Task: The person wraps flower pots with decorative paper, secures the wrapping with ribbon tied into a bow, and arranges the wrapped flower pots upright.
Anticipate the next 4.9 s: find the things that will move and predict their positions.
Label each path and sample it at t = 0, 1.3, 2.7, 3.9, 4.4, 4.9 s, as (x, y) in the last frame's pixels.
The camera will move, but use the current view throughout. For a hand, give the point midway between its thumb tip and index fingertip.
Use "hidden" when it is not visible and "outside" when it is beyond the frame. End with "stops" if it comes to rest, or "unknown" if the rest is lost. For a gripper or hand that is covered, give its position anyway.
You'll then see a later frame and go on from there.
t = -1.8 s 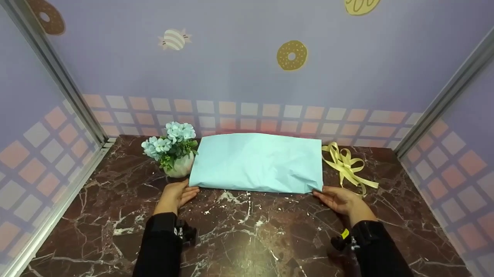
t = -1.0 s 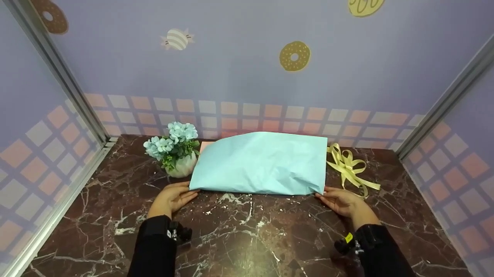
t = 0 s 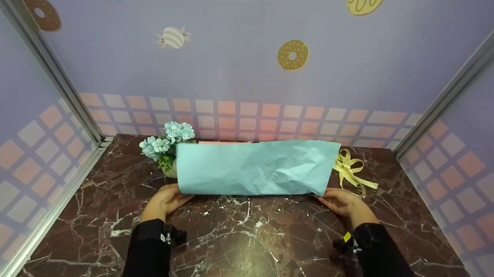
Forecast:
blue and pink wrapping paper: (257, 168) (257, 190) (257, 193) stops
left hand: (188, 181) (186, 197) (185, 199) (168, 168) (168, 160) (171, 157)
right hand: (318, 189) (324, 180) (304, 215) (301, 202) (302, 208) (302, 208)

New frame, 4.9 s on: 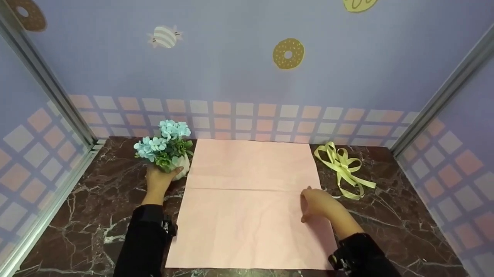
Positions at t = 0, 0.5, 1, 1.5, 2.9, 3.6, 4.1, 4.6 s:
white pot with blue flowers: (168, 152) (168, 152) (159, 149) (162, 155) (193, 169) (191, 170) (193, 176) (191, 179)
left hand: (166, 160) (170, 159) (165, 155) (173, 161) (210, 170) (207, 172) (212, 179) (210, 180)
right hand: (300, 209) (299, 208) (299, 207) (298, 204) (224, 168) (219, 171) (223, 175) (220, 176)

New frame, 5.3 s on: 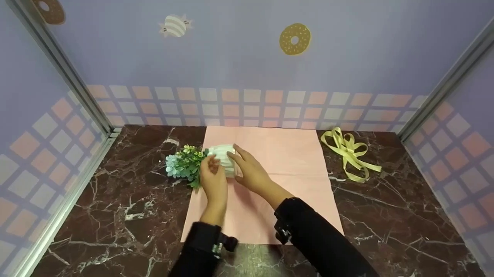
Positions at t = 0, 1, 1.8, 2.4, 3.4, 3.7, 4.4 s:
left hand: (217, 157) (229, 157) (225, 156) (224, 156) unknown
right hand: (230, 163) (293, 160) (317, 173) (316, 173) (321, 174) (320, 175) (320, 185)

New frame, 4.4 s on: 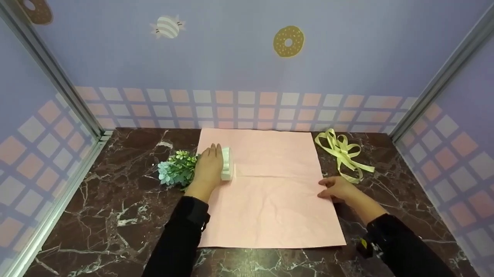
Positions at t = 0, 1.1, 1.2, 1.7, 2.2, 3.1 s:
left hand: (220, 159) (219, 159) (219, 160) (220, 160) (220, 159) (276, 137)
right hand: (315, 187) (328, 217) (331, 217) (330, 215) (336, 206) (301, 195)

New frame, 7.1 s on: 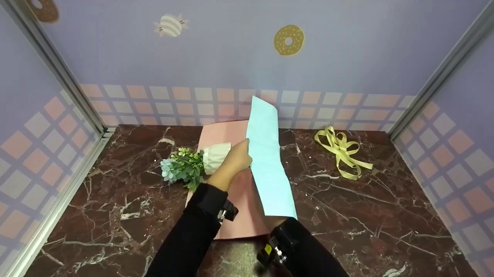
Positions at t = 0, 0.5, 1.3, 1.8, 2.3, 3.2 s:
blue and pink wrapping paper: (255, 175) (248, 173) (240, 173) (235, 175) (234, 176) (229, 179)
left hand: (244, 144) (240, 145) (224, 150) (218, 155) (211, 158) (204, 172)

